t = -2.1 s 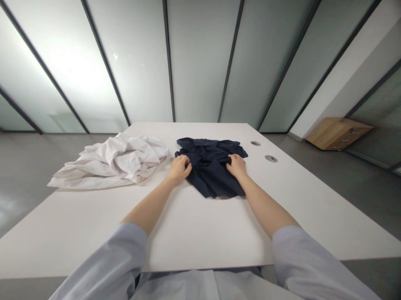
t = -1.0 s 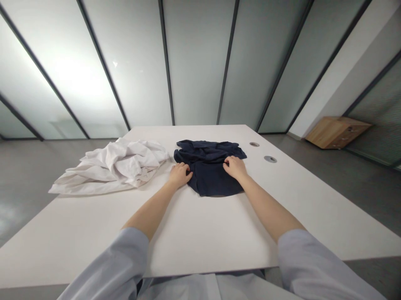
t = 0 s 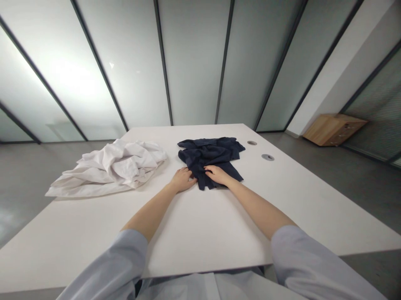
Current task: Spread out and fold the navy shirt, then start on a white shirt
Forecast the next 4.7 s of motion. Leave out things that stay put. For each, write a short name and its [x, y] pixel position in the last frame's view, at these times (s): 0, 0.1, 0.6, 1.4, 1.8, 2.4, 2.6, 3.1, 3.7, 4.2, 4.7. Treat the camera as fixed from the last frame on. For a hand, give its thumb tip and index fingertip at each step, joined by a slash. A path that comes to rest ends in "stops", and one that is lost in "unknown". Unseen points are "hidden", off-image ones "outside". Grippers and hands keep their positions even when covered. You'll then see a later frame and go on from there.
navy button-up shirt: [211, 159] [210, 160] [208, 163] [210, 163] [209, 164] [211, 164] [210, 167] [209, 168] [209, 183] [207, 189] [208, 195]
left hand: [196, 179]/[194, 177] [198, 180]/[195, 174] [191, 161]/[193, 160] [204, 179]/[196, 161] [190, 165]/[190, 159] [187, 176]/[184, 179] [187, 164]/[185, 165] [187, 168]/[182, 166] [194, 168]/[190, 159] [196, 176]/[188, 165] [197, 169]/[192, 161]
right hand: [206, 172]/[201, 171] [202, 174]/[196, 173] [199, 179]/[192, 181] [199, 183]/[196, 175] [197, 186]/[193, 181] [222, 165]/[226, 164] [220, 161]/[221, 162] [211, 171]/[217, 161] [218, 163]/[219, 156] [215, 171]/[219, 161] [211, 167]/[216, 159]

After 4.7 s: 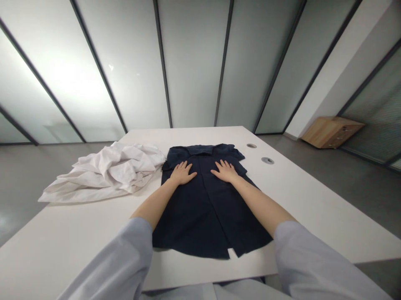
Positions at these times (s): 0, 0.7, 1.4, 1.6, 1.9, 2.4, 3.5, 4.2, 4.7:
navy button-up shirt: [207, 199] [208, 214] [204, 210] [205, 210] [205, 210] stops
left hand: [196, 172]/[191, 164] [192, 175]/[188, 162] [191, 158]/[189, 148] [198, 173]/[190, 165] [202, 174]/[191, 166] [194, 169]/[192, 167] [194, 172]/[192, 168] stops
right hand: [210, 171]/[215, 163] [214, 177]/[214, 171] [205, 150]/[207, 144] [205, 169]/[205, 162] [206, 175]/[210, 167] [207, 169]/[209, 163] [242, 161]/[249, 158] [244, 154]/[244, 154] [214, 163]/[215, 160]

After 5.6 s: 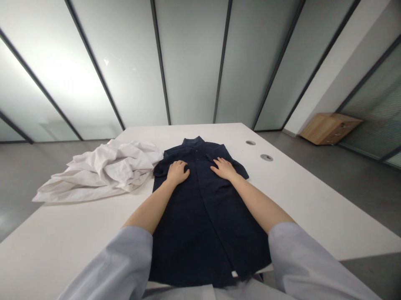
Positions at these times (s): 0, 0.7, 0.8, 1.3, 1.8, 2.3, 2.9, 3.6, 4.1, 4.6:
left hand: [188, 170]/[187, 166] [175, 167]/[174, 159] [175, 167]/[174, 159] [168, 167]/[170, 160] [162, 138]/[166, 136] [187, 169]/[185, 162] unknown
right hand: [210, 167]/[213, 160] [214, 166]/[218, 159] [215, 165]/[219, 159] [221, 164]/[222, 160] [222, 164]/[219, 160] [220, 165]/[220, 160] [226, 152]/[226, 153] [213, 158]/[218, 153] [213, 165]/[215, 158] [215, 160]/[215, 160]

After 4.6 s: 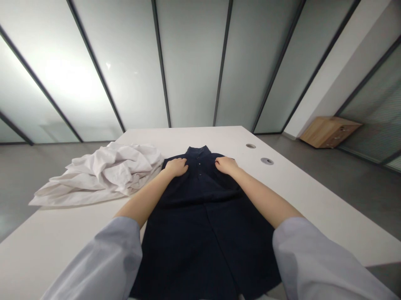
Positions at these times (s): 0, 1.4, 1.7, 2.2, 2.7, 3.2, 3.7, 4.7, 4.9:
navy button-up shirt: [204, 216] [203, 217] [203, 221] [204, 222] [204, 218] [204, 213] [204, 209] [205, 195] [204, 193]
left hand: [188, 167]/[186, 162] [184, 157]/[183, 154] [182, 169]/[181, 166] [188, 171]/[182, 163] [194, 170]/[187, 162] [195, 168]/[186, 160] [196, 167]/[187, 160] [194, 168]/[186, 161] [193, 169]/[186, 165]
right hand: [215, 163]/[215, 163] [215, 156]/[212, 154] [217, 164]/[214, 163] [209, 169]/[214, 162] [207, 166]/[213, 160] [204, 165]/[211, 159] [203, 168]/[210, 161] [207, 169]/[213, 162] [207, 169]/[213, 162]

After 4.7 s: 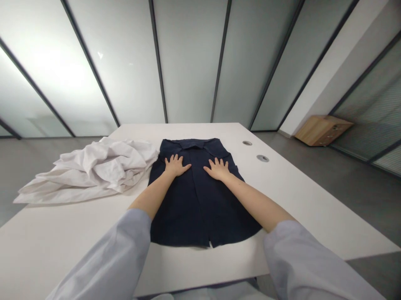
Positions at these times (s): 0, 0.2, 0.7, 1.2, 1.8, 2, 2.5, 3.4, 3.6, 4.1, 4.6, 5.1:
navy button-up shirt: [200, 192] [199, 190] [198, 187] [197, 186] [197, 187] [197, 186] [196, 186] [197, 178] stops
left hand: [190, 165]/[182, 158] [189, 166]/[182, 162] [185, 173]/[179, 164] [179, 175]/[176, 167] [179, 176]/[176, 169] [178, 176]/[176, 172] [178, 179]/[176, 177] [181, 180]/[180, 174] [181, 178]/[181, 176] [180, 172]/[178, 175] [178, 173]/[174, 175] [182, 180]/[180, 171]
right hand: [203, 166]/[209, 159] [203, 166]/[209, 159] [205, 165]/[209, 159] [214, 172]/[217, 165] [215, 171]/[216, 167] [215, 172]/[215, 173] [212, 181]/[213, 174] [211, 175]/[212, 170] [213, 174]/[212, 172] [215, 170]/[214, 171] [215, 167]/[219, 171] [214, 177]/[215, 173]

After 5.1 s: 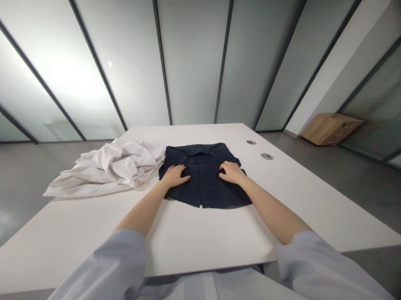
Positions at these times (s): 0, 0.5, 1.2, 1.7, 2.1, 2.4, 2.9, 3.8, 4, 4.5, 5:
navy button-up shirt: [202, 174] [201, 171] [200, 169] [199, 165] [199, 163] [199, 163] [199, 162] [199, 157] stops
left hand: [189, 176]/[187, 169] [181, 167]/[182, 165] [191, 178]/[185, 169] [187, 176]/[187, 170] [186, 171]/[184, 173] [184, 169]/[182, 169] [187, 175]/[184, 173] [171, 160]/[172, 163] [178, 165]/[178, 169] [177, 176]/[180, 169] [164, 161]/[165, 158]
right hand: [220, 174]/[220, 171] [221, 166]/[220, 166] [212, 184]/[216, 175] [211, 183]/[210, 173] [214, 175]/[213, 174] [215, 169]/[217, 170] [212, 179]/[212, 172] [234, 160]/[228, 156] [229, 165]/[224, 162] [227, 167]/[223, 162] [237, 157]/[236, 156]

